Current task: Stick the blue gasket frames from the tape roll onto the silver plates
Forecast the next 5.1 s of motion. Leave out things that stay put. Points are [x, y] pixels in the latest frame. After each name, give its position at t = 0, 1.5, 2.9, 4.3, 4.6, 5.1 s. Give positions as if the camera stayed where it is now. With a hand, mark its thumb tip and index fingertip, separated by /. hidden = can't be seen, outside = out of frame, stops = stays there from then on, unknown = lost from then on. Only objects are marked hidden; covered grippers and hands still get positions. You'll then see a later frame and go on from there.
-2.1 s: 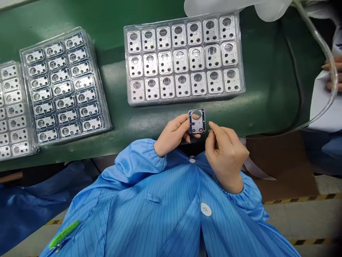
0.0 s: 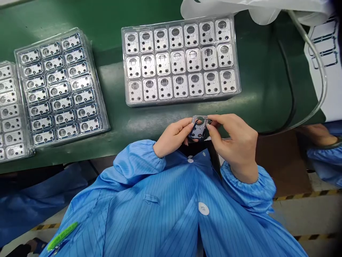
right hand: [212, 125]/[205, 119] [209, 126]/[202, 120] [211, 119]/[205, 117] [212, 120]/[212, 111] [214, 119]/[207, 121] [209, 120]/[206, 124]

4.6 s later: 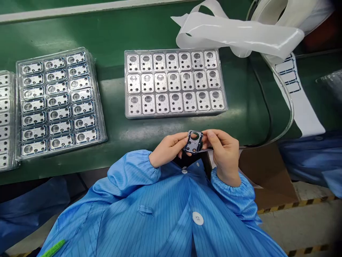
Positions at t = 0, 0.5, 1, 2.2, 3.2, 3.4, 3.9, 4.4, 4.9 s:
silver plate: [193, 141] [194, 140] [200, 136] [198, 140] stops
blue gasket frame: [193, 142] [194, 141] [200, 136] [198, 141] stops
left hand: [191, 139]/[199, 137] [190, 134]/[195, 131] [202, 150]/[196, 149] [199, 145]/[194, 147] [194, 146]/[195, 146] stops
right hand: [207, 133]/[201, 134] [203, 134]/[200, 137] [212, 132]/[208, 133] [204, 136]/[205, 126] [207, 138]/[206, 138] [206, 137]/[205, 138] [206, 135]/[205, 136] [205, 134]/[204, 136] [208, 134]/[215, 121]

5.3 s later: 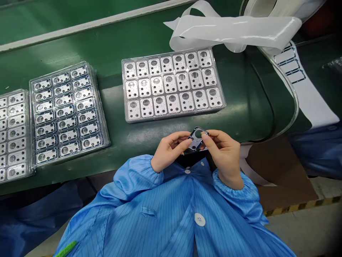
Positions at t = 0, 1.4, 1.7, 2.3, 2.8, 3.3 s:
silver plate: [196, 138] [130, 110] [131, 107] stops
blue gasket frame: [196, 139] [130, 112] [131, 108] stops
blue gasket frame: hidden hidden hidden hidden [328, 127] [318, 107]
white gasket tape strip: [292, 71] [292, 71] [292, 71] [288, 86] [317, 90] [340, 74]
left hand: [195, 141]/[193, 137] [129, 96]/[131, 97] [131, 101]/[129, 96] unknown
right hand: [201, 137]/[200, 136] [205, 145]/[198, 143] [233, 147]/[223, 147] [305, 124]/[304, 123] [341, 137]/outside outside

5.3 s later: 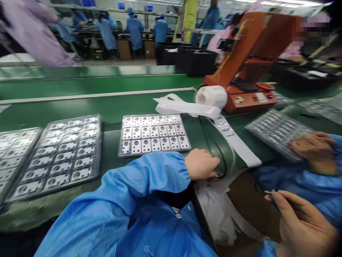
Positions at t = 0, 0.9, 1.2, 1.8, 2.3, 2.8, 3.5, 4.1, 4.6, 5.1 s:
silver plate: [136, 146] [135, 147] [144, 151] [168, 170] stops
blue gasket frame: [267, 193] [195, 184] [182, 179] [174, 175] stops
left hand: [216, 178]/[213, 167] [136, 149]/[135, 138] [145, 154]/[144, 143] [166, 165]/[169, 165] stops
right hand: [274, 197]/[279, 191] [191, 184]/[186, 188] [182, 180]/[182, 181] [175, 179]/[176, 178] stops

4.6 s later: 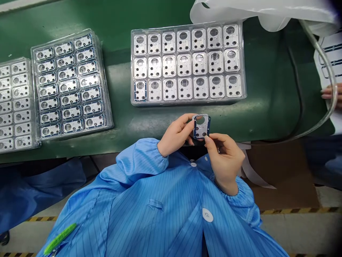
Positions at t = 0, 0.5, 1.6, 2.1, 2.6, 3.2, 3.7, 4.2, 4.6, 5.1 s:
silver plate: [201, 126] [201, 126] [200, 125] [200, 126] [201, 130] [207, 129] [198, 138] [196, 133] [151, 88] [154, 84]
blue gasket frame: [201, 128] [201, 128] [200, 127] [200, 128] [201, 131] [207, 130] [198, 140] [196, 135] [151, 90] [153, 85]
left hand: [198, 121]/[203, 118] [198, 121]/[203, 118] [197, 118]/[202, 117] [198, 119]/[203, 118] [200, 124]/[203, 121] [210, 136]/[203, 131] [205, 125]/[203, 132] [199, 122]/[202, 121] [150, 75]/[152, 75] [156, 75]/[163, 58]
right hand: [206, 139]/[206, 138] [207, 138]/[206, 138] [211, 143]/[205, 133] [215, 139]/[213, 130] [209, 130]/[206, 132] [213, 129]/[210, 132] [205, 137]/[202, 137] [199, 143]/[199, 128] [248, 140]/[244, 131] outside/[330, 132]

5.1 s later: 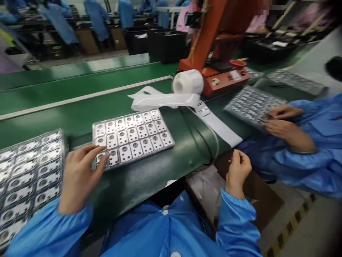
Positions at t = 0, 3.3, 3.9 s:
white gasket tape strip: [214, 122] [220, 143] [229, 157]
left hand: [109, 157]/[113, 145] [227, 197]/[221, 196] unknown
right hand: [236, 150]/[234, 150] [223, 161]/[220, 163] [242, 182]/[240, 170]

